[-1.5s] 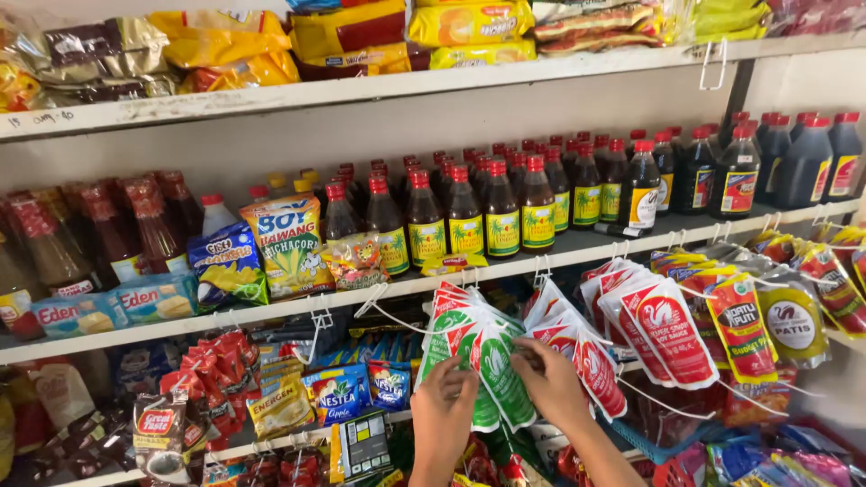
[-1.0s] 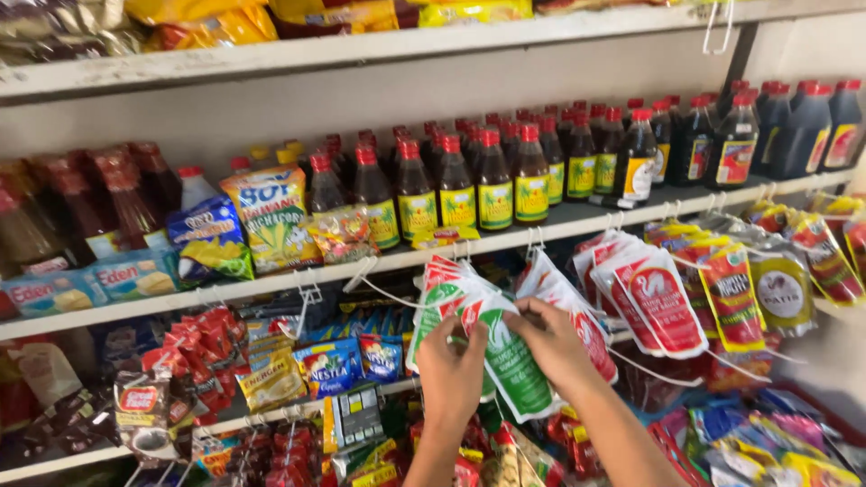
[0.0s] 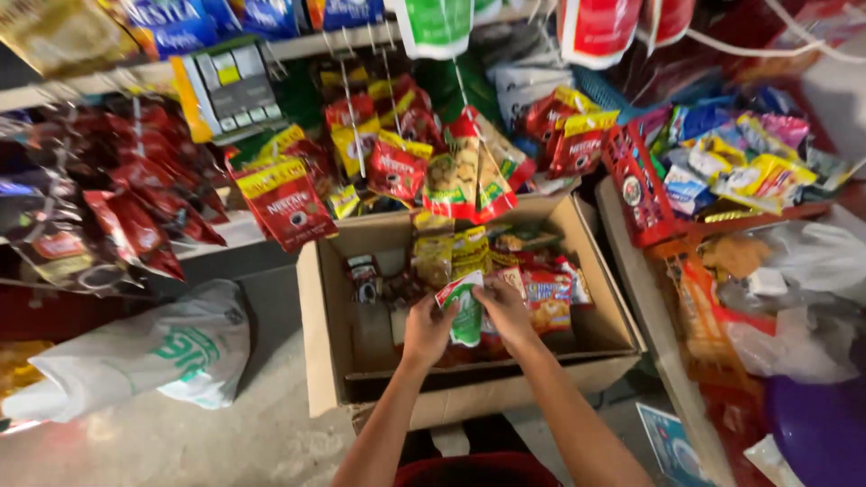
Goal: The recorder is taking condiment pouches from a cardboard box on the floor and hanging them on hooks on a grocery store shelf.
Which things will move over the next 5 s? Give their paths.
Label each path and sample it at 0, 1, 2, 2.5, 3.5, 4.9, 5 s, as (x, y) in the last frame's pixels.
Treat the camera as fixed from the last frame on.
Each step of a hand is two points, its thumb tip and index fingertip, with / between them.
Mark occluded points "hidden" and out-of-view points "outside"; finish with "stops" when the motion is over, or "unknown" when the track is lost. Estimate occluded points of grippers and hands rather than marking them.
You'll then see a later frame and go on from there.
green Silver Swan vinegar pouch: (463, 308) (446, 301) hidden hidden hidden hidden hidden
green Silver Swan vinegar pouch: hidden hidden outside outside (487, 260) (469, 307) (469, 307)
left hand: (458, 305)/(450, 305) (446, 307)/(439, 300) outside outside (443, 219)/(438, 211) (443, 257)/(438, 241) (443, 216)/(439, 203)
right hand: (474, 287)/(473, 290) (473, 307)/(469, 302) outside outside (507, 224)/(508, 207) (469, 234)/(465, 231) (485, 226)/(487, 222)

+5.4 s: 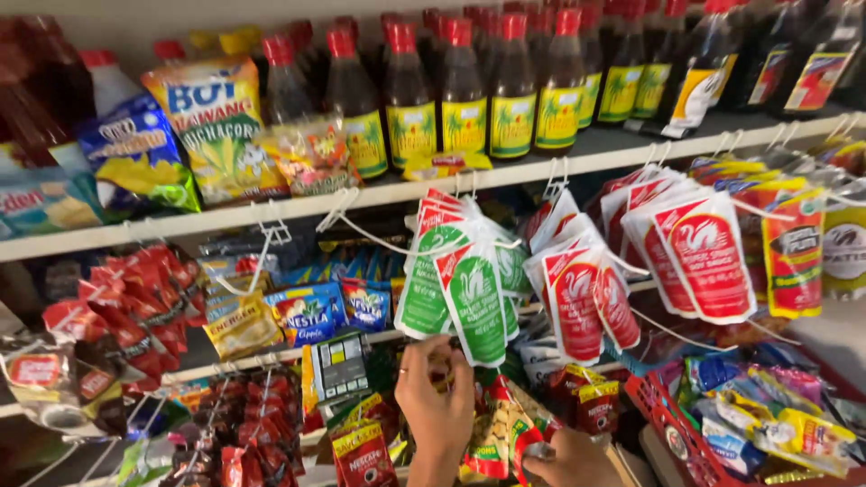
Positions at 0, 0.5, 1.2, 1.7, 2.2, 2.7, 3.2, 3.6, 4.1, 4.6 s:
green Silver Swan vinegar pouch: (476, 300) (478, 307) (499, 320) (513, 378) outside outside outside hidden hidden hidden
left hand: (457, 353)/(450, 341) (450, 299)/(430, 277) (482, 282)/(480, 281) (490, 353)/(492, 350) outside outside outside outside/(500, 468) (498, 353)/(490, 332) (504, 279)/(499, 284)
right hand: (535, 474)/(537, 467) (510, 296)/(511, 273) (516, 278)/(510, 280) (525, 353)/(508, 342) outside outside outside (500, 456)/(495, 449) (522, 333)/(514, 315) (511, 264)/(514, 235)

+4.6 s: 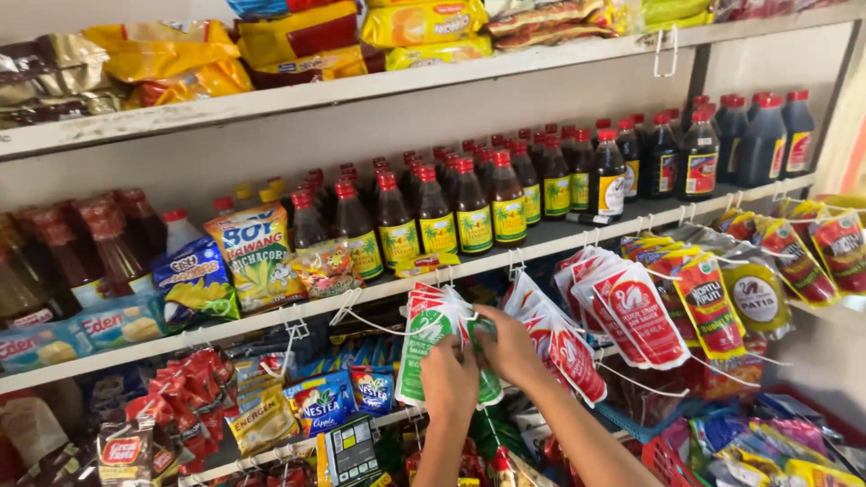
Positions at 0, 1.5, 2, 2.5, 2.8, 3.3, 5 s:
green Silver Swan vinegar pouch: (476, 358) outside outside outside hidden hidden hidden
left hand: (469, 344)/(466, 350) outside outside outside outside (414, 365)/(394, 343) unknown
right hand: (476, 331)/(476, 307) outside outside outside outside (473, 354)/(473, 332) unknown

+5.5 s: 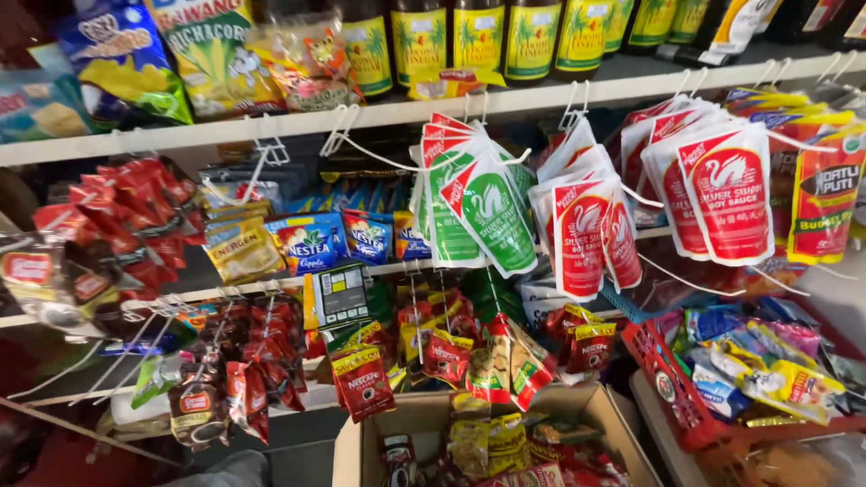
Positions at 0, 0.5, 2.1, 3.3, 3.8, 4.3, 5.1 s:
green Silver Swan vinegar pouch: (495, 214) (495, 214) (500, 241) hidden hidden hidden hidden

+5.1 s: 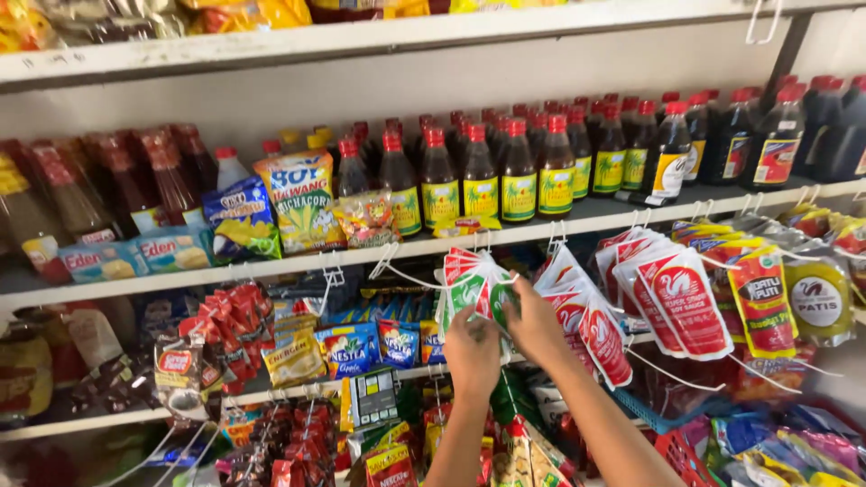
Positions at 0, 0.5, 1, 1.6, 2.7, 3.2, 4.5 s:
green Silver Swan vinegar pouch: (501, 304) (505, 347) (540, 363) outside outside hidden hidden
green Silver Swan vinegar pouch: hidden hidden hidden hidden (497, 277) (507, 295) (512, 333)
left hand: (491, 324)/(475, 308) (491, 312)/(489, 318) (501, 316)/(508, 318) outside outside (499, 319)/(489, 305) (490, 288)/(495, 291)
right hand: (505, 304)/(511, 274) (510, 314)/(510, 297) (552, 318)/(540, 308) outside outside (517, 310)/(518, 291) (513, 286)/(509, 281)

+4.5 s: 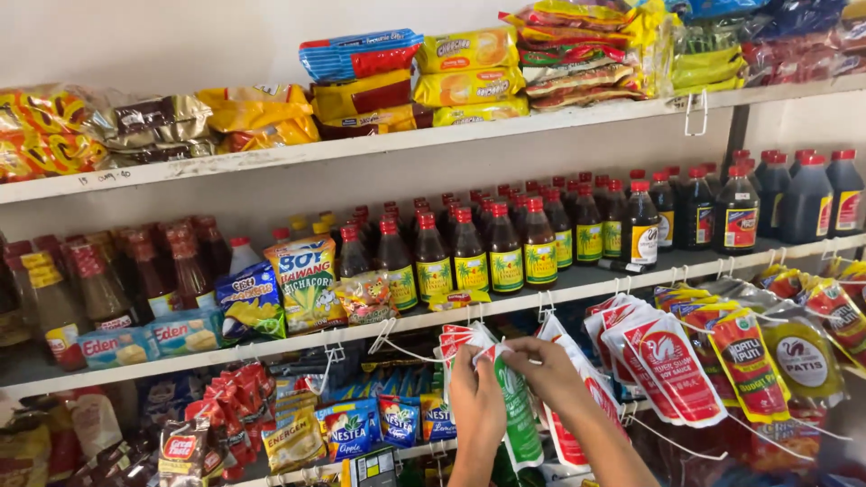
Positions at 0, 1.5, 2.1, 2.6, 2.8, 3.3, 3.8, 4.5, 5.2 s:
green Silver Swan vinegar pouch: (514, 406) outside hidden hidden hidden hidden hidden hidden hidden
green Silver Swan vinegar pouch: hidden hidden (474, 356) (474, 356) (487, 362) (490, 362) (513, 361) outside outside
left hand: (482, 358)/(488, 362) outside outside (489, 368)/(477, 355) (477, 341)/(462, 331) (489, 345)/(483, 342) (494, 323)/(493, 325) outside outside
right hand: (506, 356)/(503, 350) outside outside (514, 375)/(515, 357) (508, 328)/(506, 304) (497, 340)/(491, 320) (515, 325)/(510, 308) outside outside

